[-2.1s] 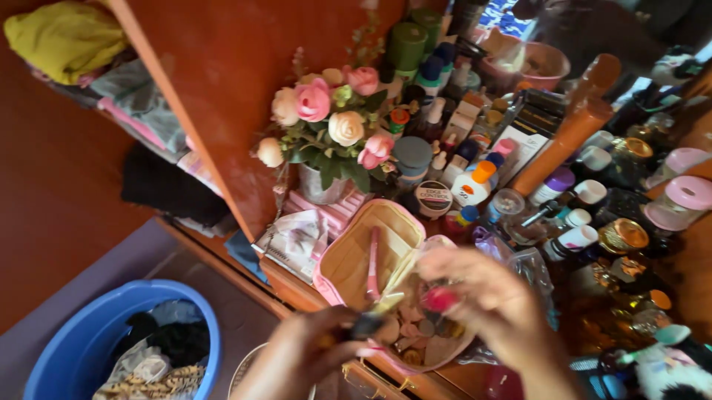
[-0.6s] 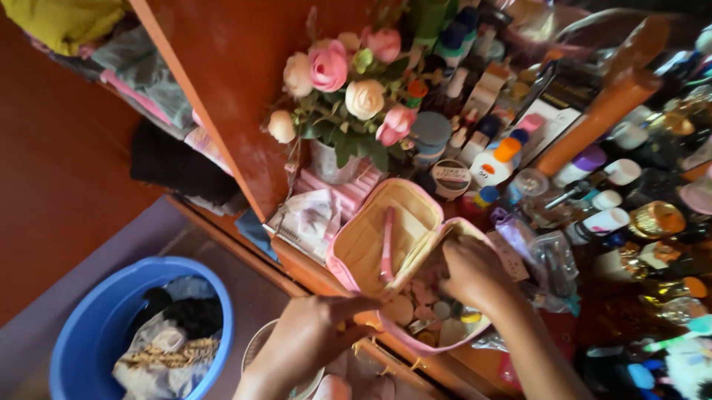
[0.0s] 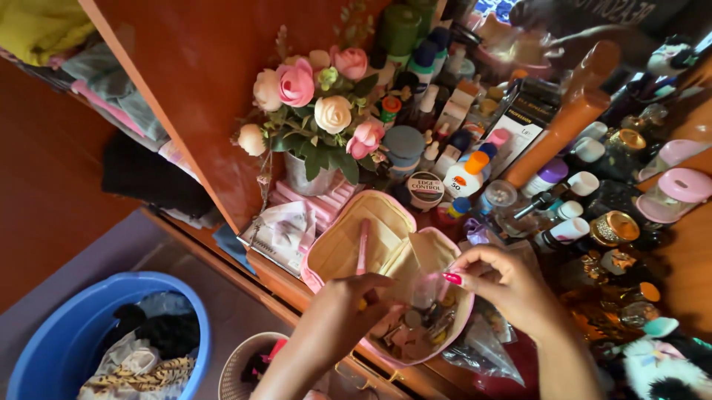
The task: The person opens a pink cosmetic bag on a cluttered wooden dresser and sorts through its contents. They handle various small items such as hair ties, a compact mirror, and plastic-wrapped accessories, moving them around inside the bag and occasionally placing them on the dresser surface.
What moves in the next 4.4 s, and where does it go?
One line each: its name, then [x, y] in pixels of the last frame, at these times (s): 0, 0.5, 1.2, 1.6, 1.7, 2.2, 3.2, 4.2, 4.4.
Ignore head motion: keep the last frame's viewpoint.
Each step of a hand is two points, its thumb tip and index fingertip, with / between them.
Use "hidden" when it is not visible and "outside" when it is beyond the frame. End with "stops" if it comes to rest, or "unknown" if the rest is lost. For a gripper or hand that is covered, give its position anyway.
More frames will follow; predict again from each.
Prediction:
small clear plastic bag: [425, 289] [422, 285] [407, 288] [430, 270] [439, 259] [448, 255] [447, 269] [249, 324] [255, 375]
left hand: [392, 309]/[392, 294] [367, 283]/[367, 270] [296, 295]/[304, 278] [299, 293]/[304, 279] [306, 293]/[314, 277] [403, 302]/[414, 286] [395, 288]/[413, 315] [231, 359]/[248, 362] outside
right hand: [459, 282]/[455, 269] [468, 267]/[461, 252] [408, 310]/[417, 302] [461, 283]/[451, 275] [476, 277]/[463, 267] [503, 270]/[479, 257] [512, 290]/[487, 272] [459, 279]/[435, 275] [463, 279]/[441, 274]

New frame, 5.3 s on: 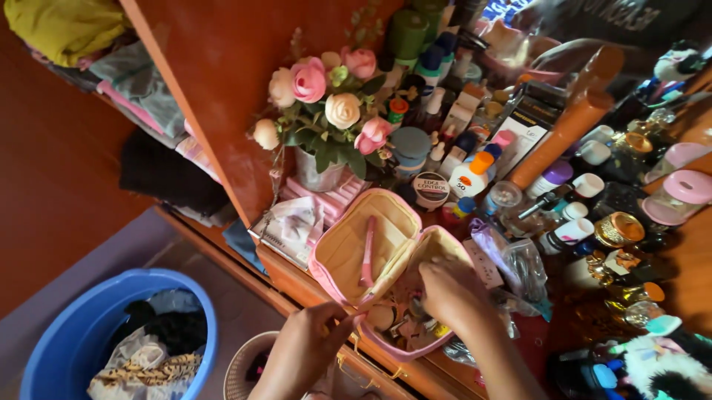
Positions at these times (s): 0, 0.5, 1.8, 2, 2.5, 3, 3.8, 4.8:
pink cosmetic bag: [395, 270] [395, 270] [395, 270] [395, 270] [395, 270] [400, 270] [396, 276] [360, 272]
pink lip gloss tube: [368, 251] [368, 251] [368, 251] [368, 251] [368, 251] [368, 251] [423, 245] hidden
pink beaded bracelet: hidden [450, 267] [422, 232] [348, 230] [304, 303] [337, 292] [314, 284] [275, 288]
cream square compact mirror: hidden hidden hidden hidden [408, 263] [407, 261] hidden [421, 235]
left hand: [355, 324]/[345, 332] [346, 301]/[338, 323] [421, 238]/[431, 238] [352, 245]/[366, 241] [313, 304]/[325, 311] [347, 289]/[353, 303] [333, 286]/[341, 280] [291, 288]/[303, 292]
right hand: [441, 293]/[435, 287] [470, 274]/[461, 260] [480, 258]/[472, 242] [459, 273]/[455, 253] [435, 266]/[438, 230] [438, 240]/[412, 223] [420, 251]/[414, 246] [466, 246]/[461, 244]

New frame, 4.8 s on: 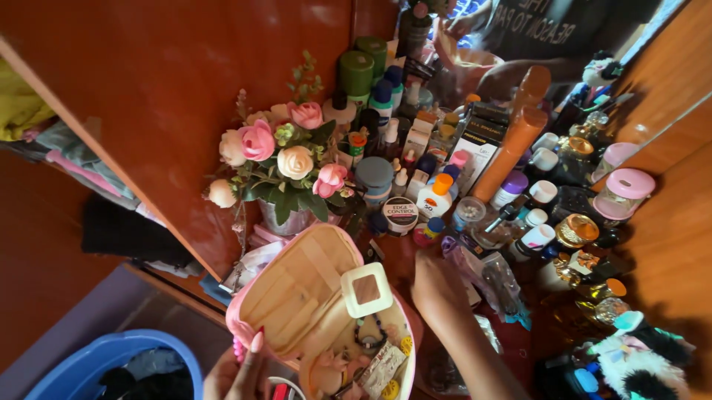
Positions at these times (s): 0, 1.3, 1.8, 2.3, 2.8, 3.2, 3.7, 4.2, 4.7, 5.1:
pink cosmetic bag: [326, 319] [341, 311] stops
pink beaded bracelet: [239, 349] [238, 346] [252, 355] [302, 363] [299, 362] [262, 345] [311, 324] [328, 314] [336, 308] [337, 298]
black beaded bracelet: [370, 332] [370, 332] [370, 332] [370, 332] hidden hidden hidden hidden [374, 350] hidden
small white accessory card packet: [382, 369] hidden [423, 268] hidden hidden hidden hidden hidden hidden hidden
left hand: [257, 346]/[270, 348] [267, 340]/[266, 319] [273, 352]/[288, 356] [328, 366]/[331, 365] [326, 365]/[327, 365] [289, 349]/[292, 353] [340, 341]/[345, 335] [356, 332]/[361, 330] [362, 328]/[366, 321] [376, 322]/[377, 313]
right hand: [427, 277]/[423, 275] [407, 346]/[391, 347] [448, 268]/[450, 248] [411, 318]/[407, 314] [400, 317]/[385, 313] [398, 332]/[399, 330] [416, 327]/[395, 313] [369, 321]/[369, 320] [382, 330]/[372, 320] [395, 322]/[387, 310]

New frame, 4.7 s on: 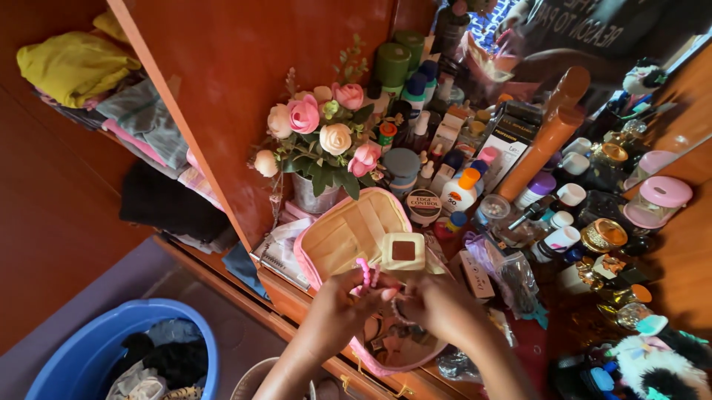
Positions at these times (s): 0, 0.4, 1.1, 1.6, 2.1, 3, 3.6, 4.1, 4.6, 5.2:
pink beaded bracelet: [366, 276] [369, 266] [347, 278] [357, 268] [368, 263] [381, 292] [368, 274] [373, 270] [439, 282] [450, 274]
left hand: [390, 296]/[393, 291] [405, 291]/[405, 284] [372, 285]/[370, 296] [376, 277]/[382, 280] [386, 274]/[390, 271] [404, 311]/[407, 300] [389, 282]/[389, 292] [397, 291]/[398, 285] [453, 302]/[455, 306] [459, 294]/[462, 300]
right hand: [406, 304]/[397, 295] [422, 294]/[415, 282] [411, 280]/[400, 252] [413, 283]/[407, 277] [423, 290]/[416, 267] [417, 304]/[411, 290] [407, 299]/[400, 270] [423, 306]/[421, 290] [492, 318]/[491, 302] [502, 375]/[525, 354]

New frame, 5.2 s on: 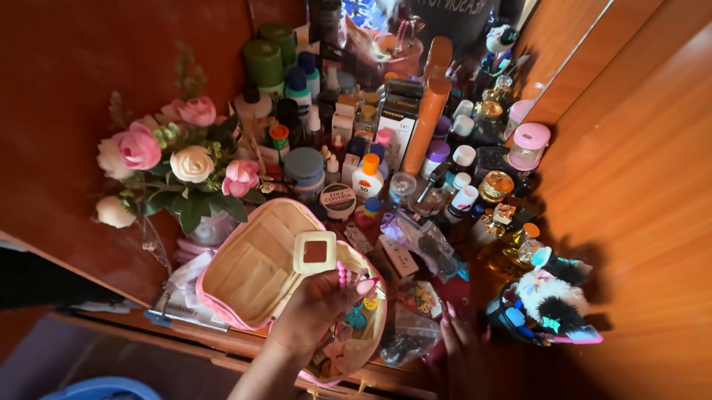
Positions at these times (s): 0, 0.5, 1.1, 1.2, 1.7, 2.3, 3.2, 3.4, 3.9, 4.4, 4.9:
pink beaded bracelet: [345, 274] [366, 289] [438, 315] [444, 307] [456, 297] [463, 293] [453, 294] stops
round yellow earring: hidden hidden hidden hidden hidden hidden [358, 289] [354, 305] [420, 291] hidden hidden
left hand: [362, 290]/[368, 294] [385, 308]/[378, 315] [427, 321]/[433, 324] [436, 312]/[434, 309] [441, 302]/[429, 299] [444, 281]/[435, 281] [313, 249]/[373, 235] [294, 268]/[367, 247] [296, 307]/[306, 302] [337, 354]/[314, 337] [308, 309]/[312, 297]
right hand: [429, 347]/[443, 320] [439, 359]/[450, 326] [432, 344]/[437, 290] [441, 340]/[442, 307] [471, 326]/[469, 304] [463, 322]/[471, 295] [375, 326]/[374, 273] [361, 326]/[358, 296] [432, 269]/[412, 263] [342, 350]/[339, 327] [344, 341]/[331, 323]

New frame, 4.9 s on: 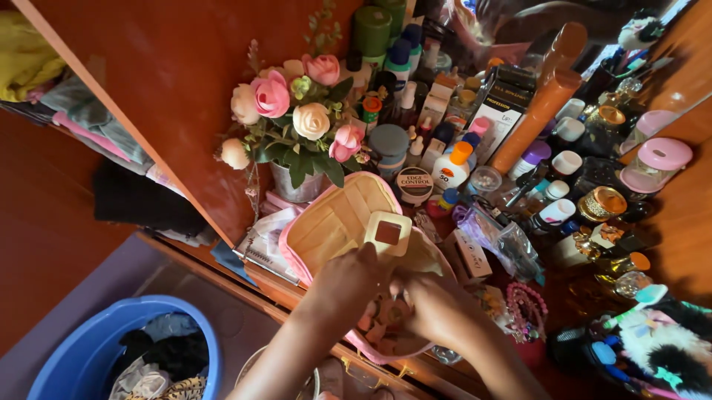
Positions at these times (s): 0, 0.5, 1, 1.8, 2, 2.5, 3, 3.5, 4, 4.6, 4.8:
pink tape roll: hidden hidden hidden [413, 271] [398, 265] [392, 264] [379, 257] [387, 272] [389, 269] [391, 265] hidden
round yellow earring: hidden hidden hidden [412, 244] [424, 257] [459, 295] [482, 295] [505, 295] hidden hidden hidden
small clear round jar: [484, 182] [484, 182] [484, 182] [484, 182] [484, 182] [484, 182] [484, 182] [484, 182] [484, 182] [490, 176] [506, 169]
left hand: [377, 279]/[383, 268] [373, 291]/[368, 276] [371, 292]/[386, 275] [404, 281]/[406, 271] [385, 266]/[395, 261] [377, 264]/[391, 265] [364, 256]/[375, 262] [379, 275]/[376, 269] [414, 288]/[407, 279] [388, 270]/[393, 265] [393, 284]/[406, 277]
right hand: [406, 319]/[396, 298] [419, 310]/[406, 298] [420, 295]/[408, 293] [432, 279]/[429, 269] [435, 272]/[427, 275] [422, 283]/[417, 271] [448, 274]/[443, 275] [502, 264]/[490, 259] [497, 172]/[521, 159] [491, 174]/[524, 148] [503, 165]/[535, 142]

